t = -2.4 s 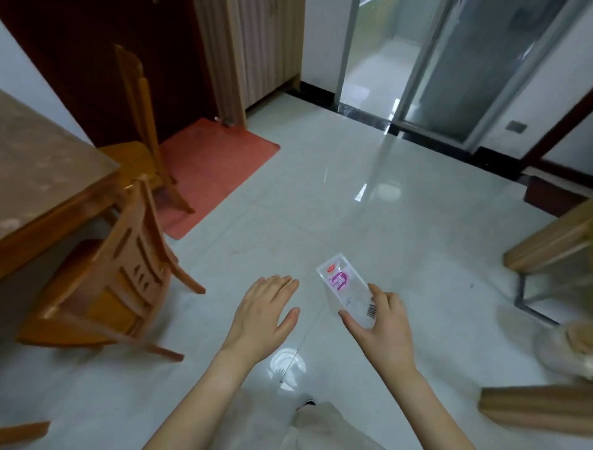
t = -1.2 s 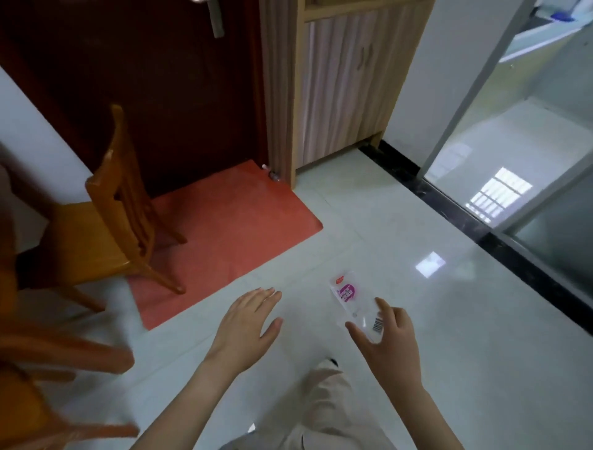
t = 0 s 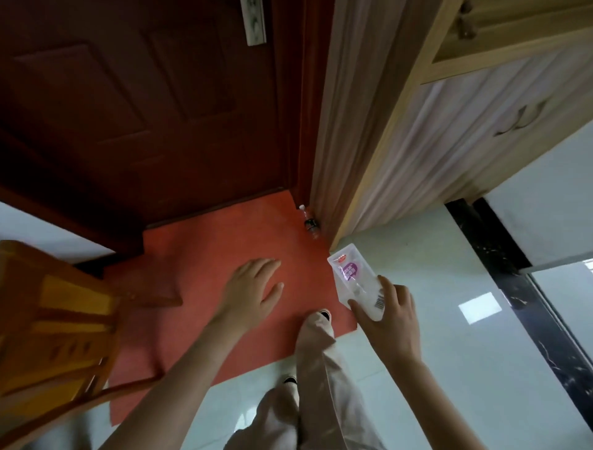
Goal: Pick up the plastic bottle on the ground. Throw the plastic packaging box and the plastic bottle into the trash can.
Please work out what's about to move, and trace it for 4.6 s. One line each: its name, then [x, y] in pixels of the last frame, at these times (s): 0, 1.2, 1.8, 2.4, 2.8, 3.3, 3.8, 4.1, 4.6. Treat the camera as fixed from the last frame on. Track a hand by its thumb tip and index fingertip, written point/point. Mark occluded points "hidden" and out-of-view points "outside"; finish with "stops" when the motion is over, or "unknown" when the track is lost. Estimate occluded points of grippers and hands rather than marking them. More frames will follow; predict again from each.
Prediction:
clear plastic packaging box with pink label: [357, 280] [318, 248] [319, 248] [297, 223] [258, 146] [178, 143] [83, 295] outside outside
clear plastic bottle with white cap: [311, 224] [311, 224] [305, 226] [266, 215] [202, 157] [112, 205] outside outside hidden
left hand: [280, 283]/[278, 266] [304, 235]/[310, 223] [307, 233]/[312, 224] [272, 219]/[267, 209] [212, 155]/[202, 151] [131, 196]/[105, 196] [26, 438]/outside outside unknown
right hand: [350, 306]/[377, 282] [315, 255]/[325, 247] [315, 254]/[326, 247] [294, 233]/[307, 221] [255, 160]/[277, 143] [188, 168]/[197, 128] [123, 316]/[93, 269] outside outside

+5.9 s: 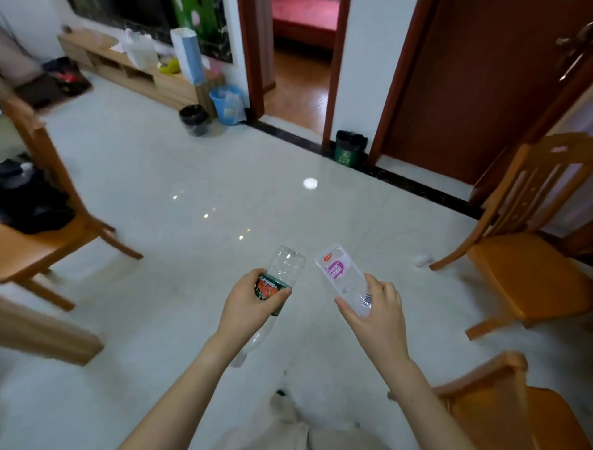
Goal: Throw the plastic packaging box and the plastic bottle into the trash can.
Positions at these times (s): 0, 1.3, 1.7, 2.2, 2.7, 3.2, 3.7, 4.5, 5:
clear plastic packaging box with pink label: [345, 278] [361, 75] [367, 64] [364, 81] [350, 129] [350, 135] hidden hidden hidden
clear plastic bottle with white cap: [271, 290] [328, 66] [335, 56] [339, 71] [335, 120] [339, 126] [349, 135] [358, 99] hidden
left hand: [288, 288]/[277, 280] [336, 65]/[330, 64] [340, 56]/[335, 54] [343, 71]/[339, 70] [339, 120]/[336, 118] [342, 128]/[340, 125] [350, 138]/[353, 133] [358, 98]/[357, 99] [368, 33]/[371, 34]
right hand: [339, 299]/[360, 277] [359, 80]/[367, 76] [364, 66]/[373, 66] [362, 84]/[370, 82] [349, 133]/[355, 129] [352, 136]/[358, 133] [361, 135]/[365, 135] [369, 103]/[373, 105] [384, 43]/[390, 47]

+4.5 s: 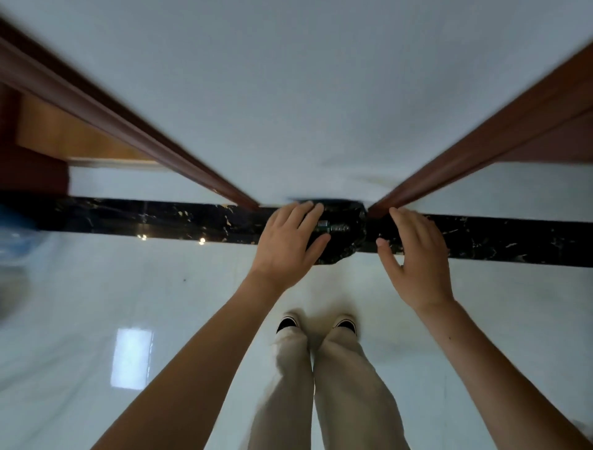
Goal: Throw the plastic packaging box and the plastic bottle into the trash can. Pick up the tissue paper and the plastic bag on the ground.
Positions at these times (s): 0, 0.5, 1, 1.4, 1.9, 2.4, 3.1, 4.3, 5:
crumpled translucent plastic bag: hidden [570, 441] [570, 441] [570, 441] [570, 441] [570, 441] [570, 441] outside outside

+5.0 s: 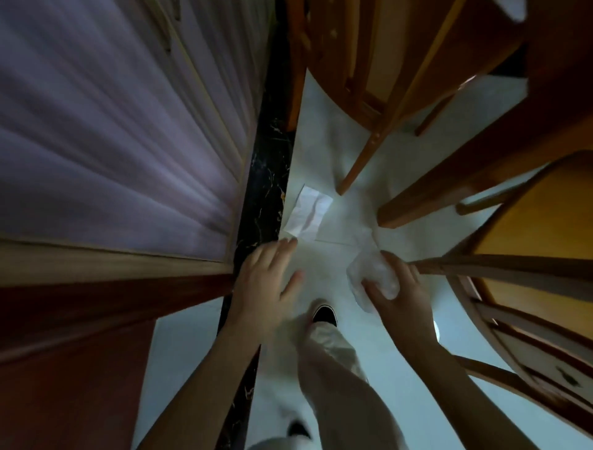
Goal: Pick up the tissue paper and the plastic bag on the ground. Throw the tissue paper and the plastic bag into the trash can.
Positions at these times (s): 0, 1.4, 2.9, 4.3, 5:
crumpled translucent plastic bag: [372, 276] [346, 235] hidden hidden hidden
white tissue paper: [309, 212] [302, 228] hidden hidden hidden
left hand: [300, 268]/[293, 240] [301, 227]/[301, 218] unknown
right hand: [364, 280]/[378, 253] [336, 235]/[349, 221] unknown

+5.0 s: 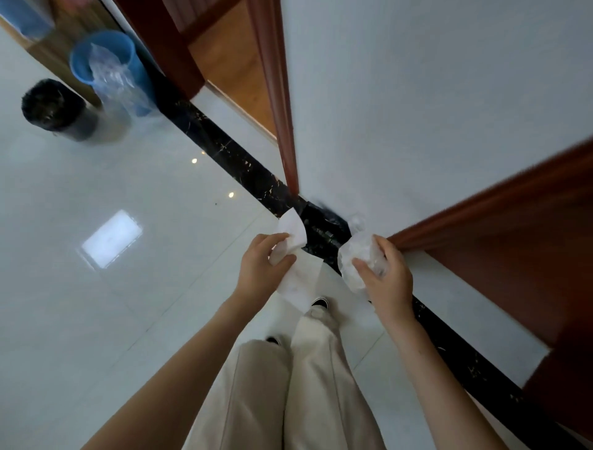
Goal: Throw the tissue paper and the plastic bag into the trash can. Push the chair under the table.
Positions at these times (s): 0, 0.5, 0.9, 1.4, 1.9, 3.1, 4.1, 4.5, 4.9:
crumpled translucent plastic bag: [361, 260] [347, 242] [345, 245] [337, 239] [324, 237] [319, 221] hidden hidden hidden
white tissue paper: [296, 258] [313, 222] [322, 231] [314, 224] [314, 224] [314, 224] hidden hidden hidden
left hand: [292, 257]/[289, 238] [313, 229]/[312, 218] [322, 239]/[322, 226] [309, 234]/[308, 219] [302, 235]/[298, 219] [323, 193]/[343, 165] unknown
right hand: [355, 261]/[372, 238] [345, 243]/[356, 231] [342, 245]/[352, 235] [334, 241]/[343, 230] [322, 242]/[328, 231] [397, 224]/[427, 206] unknown

